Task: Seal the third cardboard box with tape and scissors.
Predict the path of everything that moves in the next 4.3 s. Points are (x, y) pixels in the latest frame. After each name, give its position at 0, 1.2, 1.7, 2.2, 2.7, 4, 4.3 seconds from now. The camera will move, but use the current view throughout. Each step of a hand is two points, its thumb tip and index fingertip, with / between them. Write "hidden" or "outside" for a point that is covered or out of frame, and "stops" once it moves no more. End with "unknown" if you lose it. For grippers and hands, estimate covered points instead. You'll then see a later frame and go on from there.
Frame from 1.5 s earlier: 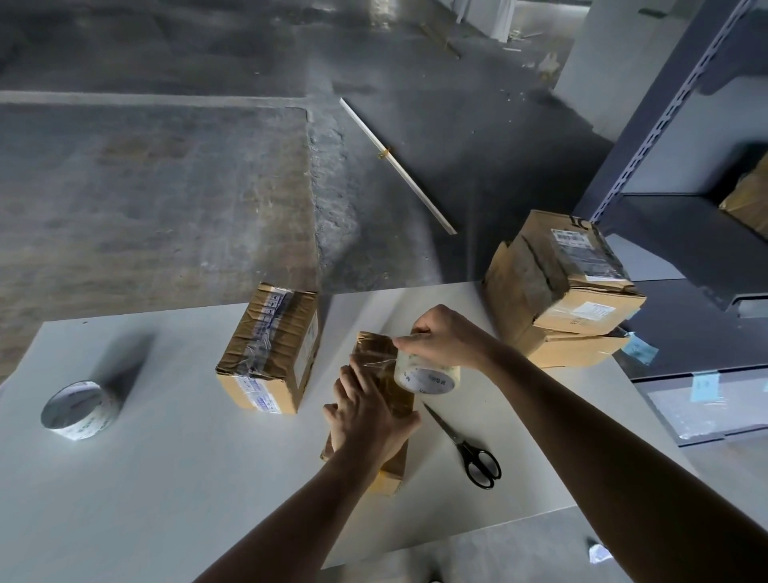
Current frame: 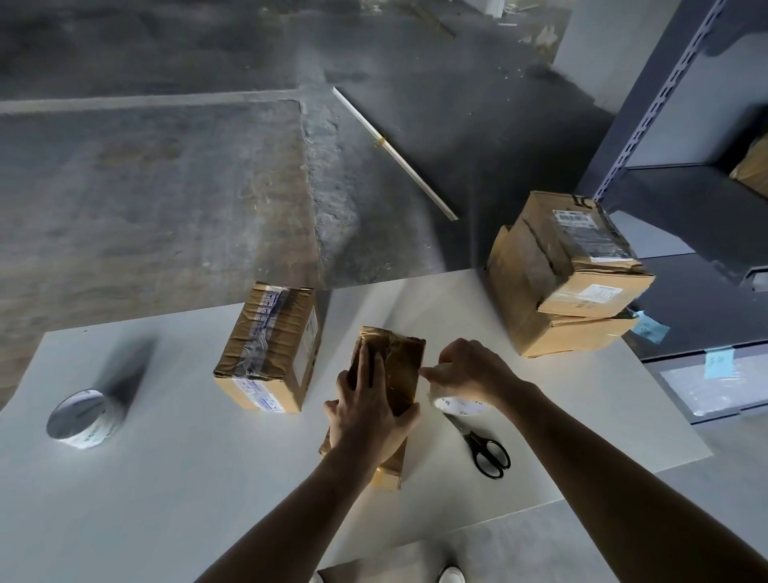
cardboard box with yellow-brown tape: (379, 403) (386, 401) (386, 402) (406, 407) (402, 413) (387, 421) (388, 418)
roll of clear tape: (457, 392) (443, 397) (437, 408) (459, 384) (461, 389) (452, 388) (457, 394)
left hand: (423, 402)/(380, 347) (432, 370)/(381, 334) (427, 379)/(378, 328) (419, 358)/(387, 330) (396, 365)/(375, 349) (404, 390)/(386, 350) (415, 376)/(391, 346)
right hand: (422, 365)/(454, 379) (441, 376)/(448, 399) (429, 395)/(438, 399) (460, 353)/(470, 387) (443, 360)/(466, 384) (451, 351)/(467, 386) (444, 359)/(476, 395)

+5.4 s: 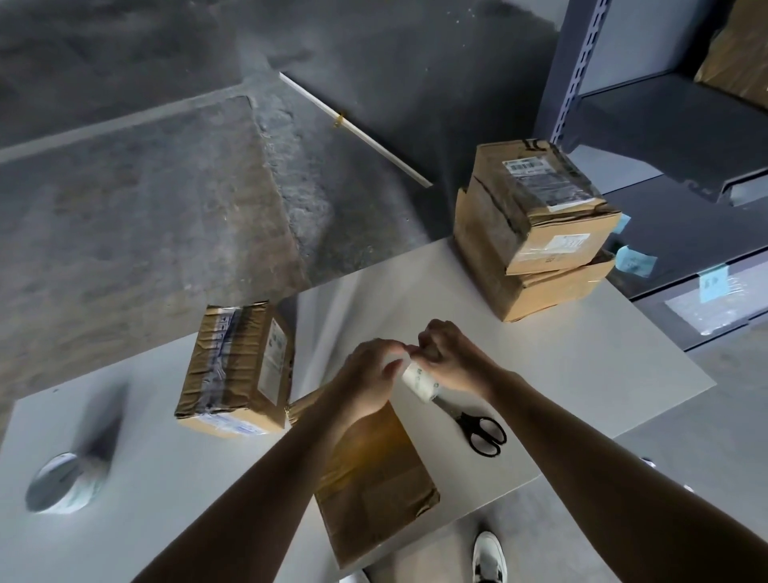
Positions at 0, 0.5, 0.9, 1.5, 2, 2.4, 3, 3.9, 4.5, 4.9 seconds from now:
roll of clear tape: (419, 379) (431, 370) (417, 355) (417, 356) (413, 348) (410, 346) (411, 345) (410, 342) (395, 322) (423, 337)
black-handled scissors: (472, 427) (472, 427) (472, 427) (459, 414) (468, 417) (471, 415) (435, 397) (436, 400) (442, 383) (454, 376)
left hand: (401, 359)/(407, 345) (424, 365)/(426, 365) (406, 359)/(406, 348) (408, 356)/(407, 343) (402, 350)/(401, 340) (401, 349)/(399, 338) (401, 347)/(401, 338) (400, 343)/(402, 335) (393, 329)/(390, 329) (409, 340)/(408, 339)
right hand: (410, 349)/(425, 361) (435, 333)/(439, 339) (455, 396)/(457, 383) (474, 424)/(468, 407) (464, 438)/(476, 424) (473, 428)/(464, 432) (432, 407)/(432, 413) (435, 412)/(434, 413) (456, 402)/(449, 385) (466, 380)/(462, 376)

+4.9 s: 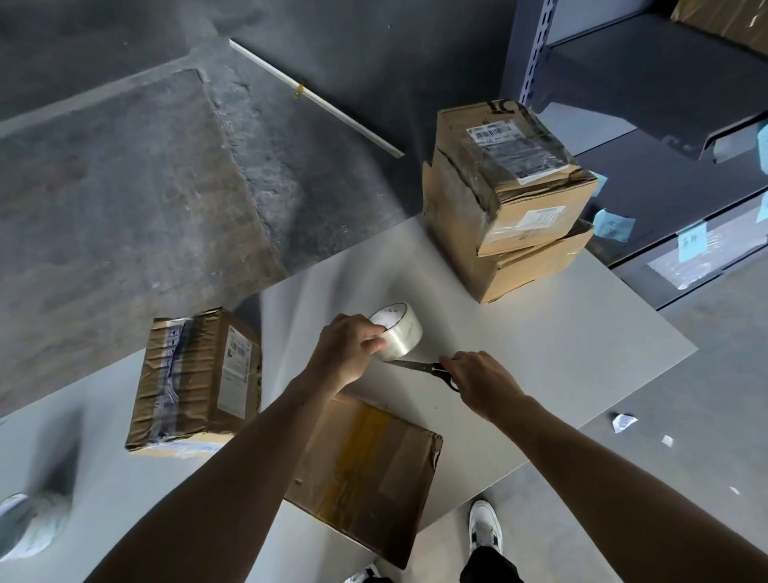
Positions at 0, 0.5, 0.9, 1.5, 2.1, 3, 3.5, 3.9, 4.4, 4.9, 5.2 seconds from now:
cardboard box with yellow-brown tape: (361, 474) (361, 474) (363, 486) (356, 491) (354, 494) (354, 494) (354, 494) (354, 494) (354, 494) (347, 494) (348, 490)
roll of clear tape: (395, 331) (410, 342) (414, 331) (432, 352) (415, 351) (409, 355) (408, 367) (418, 362) (432, 367) (437, 359) (437, 359)
left hand: (380, 335)/(379, 334) (393, 342)/(404, 335) (383, 396)/(357, 417) (373, 382)/(349, 413) (389, 351)/(379, 321) (369, 329)/(363, 321) (377, 350)/(380, 331) (366, 357)/(360, 348) (344, 387)/(335, 371) (322, 419)/(289, 378) (313, 440)/(289, 440)
right hand: (444, 371)/(440, 366) (406, 361)/(410, 342) (408, 343)/(418, 332) (427, 378)/(436, 358) (411, 383)/(420, 365) (403, 365)/(414, 371) (405, 380)/(417, 378) (414, 385)/(420, 361) (429, 398)/(435, 388) (386, 443)/(399, 433) (392, 451)/(417, 454)

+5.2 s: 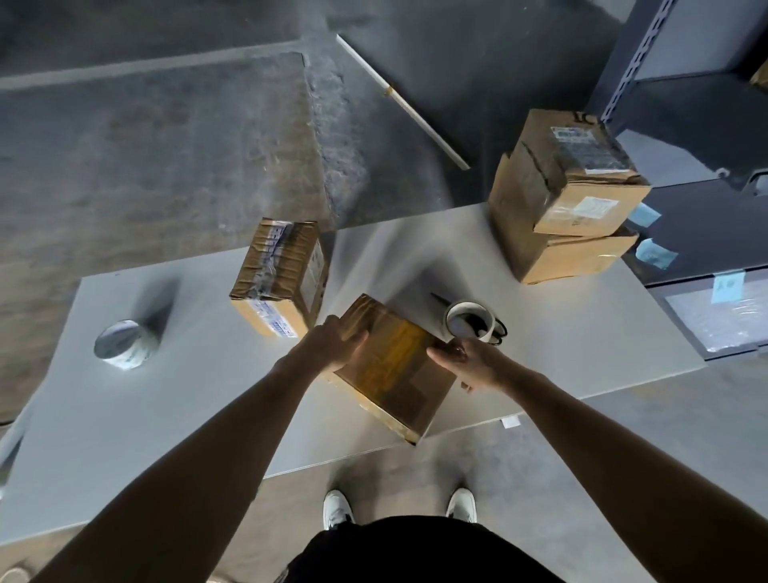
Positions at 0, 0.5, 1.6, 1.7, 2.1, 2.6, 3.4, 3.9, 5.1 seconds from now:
cardboard box with yellow-brown tape: (390, 368) (381, 347) (387, 311) (392, 311) (398, 315) stops
roll of clear tape: (468, 323) (468, 323) (468, 323) (468, 323) (463, 319) (461, 318) (455, 260) (413, 263) (415, 295)
left hand: (369, 329)/(343, 334) (365, 302)/(335, 285) (371, 277)/(350, 252) (377, 275)/(356, 247) (379, 277)/(357, 242) (438, 273)/(437, 263) (443, 233)/(443, 225) (386, 214)/(388, 211) (348, 217)/(350, 212)
right hand: (428, 353)/(445, 366) (438, 320)/(435, 344) (414, 317)/(430, 307) (418, 310)/(435, 312) (457, 330)/(459, 305) (463, 336)/(455, 320) (456, 268)/(459, 256) (418, 244)/(415, 251) (404, 242)/(406, 261)

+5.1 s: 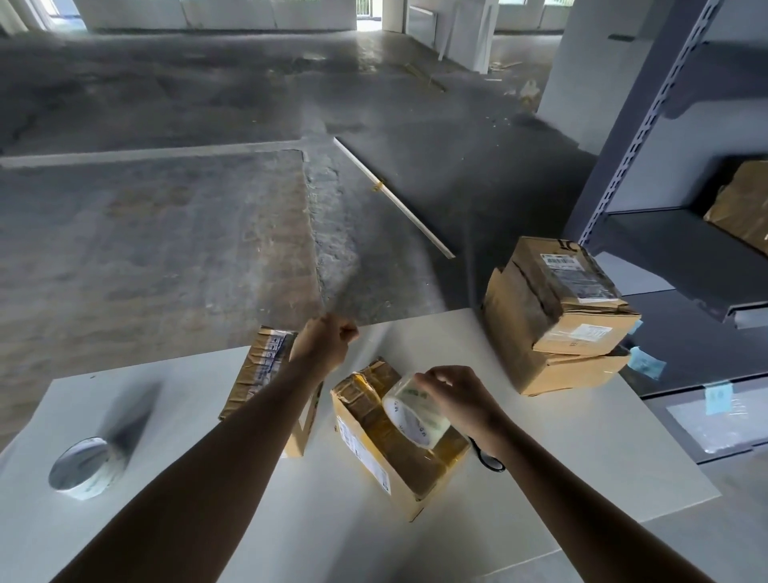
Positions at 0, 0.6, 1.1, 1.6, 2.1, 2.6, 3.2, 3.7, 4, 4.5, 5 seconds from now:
cardboard box with yellow-brown tape: (394, 438) (394, 438) (401, 438) (418, 441) (418, 441) (418, 441) (420, 443) (416, 449) (424, 452) (422, 447) (427, 441)
roll of clear tape: (416, 411) (412, 411) (424, 403) (430, 408) (411, 401) (408, 413) (405, 421) (410, 422) (409, 422) (436, 417) (539, 409)
left hand: (352, 333)/(353, 328) (353, 361)/(349, 353) (344, 373)/(341, 376) (333, 399)/(335, 404) (326, 407)/(327, 407) (337, 428)/(343, 422) (355, 425)/(339, 429) (366, 393)/(376, 383) (392, 402)/(376, 396) (372, 396)/(367, 389) (383, 392)/(368, 381)
right hand: (412, 371)/(413, 392) (416, 383)/(420, 415) (424, 376)/(433, 398) (413, 380)/(425, 385) (390, 370)/(403, 386) (382, 388)/(394, 394) (388, 397)/(407, 400) (391, 399)/(403, 400) (399, 391)/(404, 401) (415, 372)/(435, 408) (503, 383)/(540, 398)

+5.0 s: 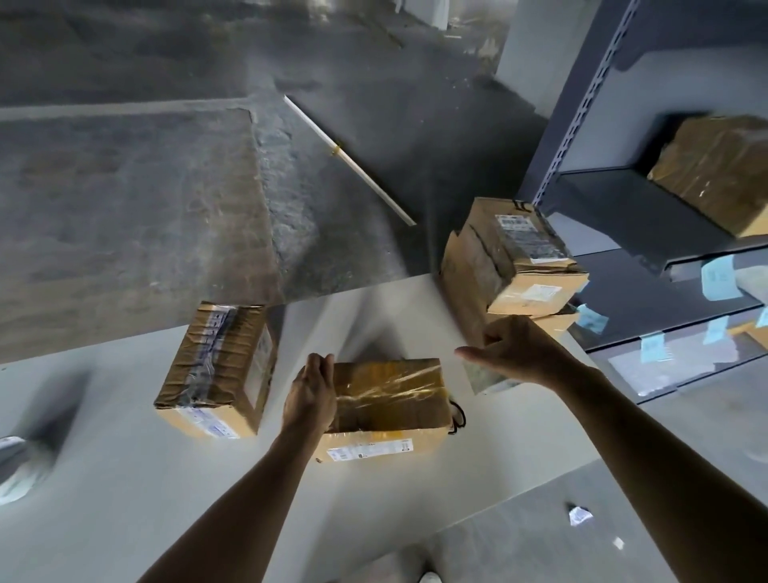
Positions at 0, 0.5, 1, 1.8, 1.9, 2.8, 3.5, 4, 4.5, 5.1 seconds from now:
cardboard box with yellow-brown tape: (384, 409) (384, 409) (389, 406) (380, 403) (379, 404) (384, 406) (410, 396) (396, 378) (370, 383) (365, 377)
roll of clear tape: (492, 370) (487, 387) (473, 405) (468, 404) (469, 403) (466, 411) (487, 368) (422, 326) (372, 326) (380, 325)
left hand: (337, 363)/(322, 353) (323, 425)/(321, 378) (367, 370)/(330, 365) (452, 358)/(424, 371) (445, 358)/(422, 367) (393, 354)/(366, 334) (441, 409)/(453, 346) (398, 397)/(381, 310) (338, 297)/(350, 308) (357, 354)/(338, 332)
right hand: (457, 347)/(493, 359) (459, 363)/(491, 375) (449, 380)/(476, 396) (449, 378)/(471, 401) (451, 377)/(475, 398) (445, 382)/(470, 403) (494, 325)/(484, 353) (426, 282)/(423, 301) (369, 279)/(362, 314) (372, 276)/(375, 309)

